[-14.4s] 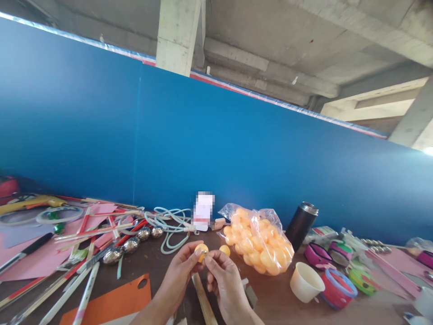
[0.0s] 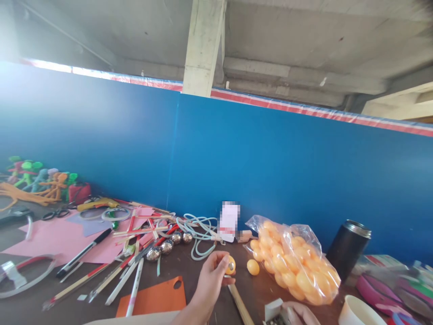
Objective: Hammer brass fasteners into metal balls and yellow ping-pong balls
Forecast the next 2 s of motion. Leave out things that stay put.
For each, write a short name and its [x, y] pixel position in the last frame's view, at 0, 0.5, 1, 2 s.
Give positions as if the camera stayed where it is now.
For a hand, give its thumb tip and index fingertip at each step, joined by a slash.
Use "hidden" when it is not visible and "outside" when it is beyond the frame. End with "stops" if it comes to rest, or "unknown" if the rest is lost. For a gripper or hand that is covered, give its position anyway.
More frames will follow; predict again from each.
yellow ping-pong ball: [229, 265] [225, 262] [220, 259] [225, 259]
small brass fastener: hidden [244, 272] [228, 264] [229, 263]
left hand: [228, 254]/[229, 256] [223, 252]/[225, 255] [218, 250]/[218, 252] unknown

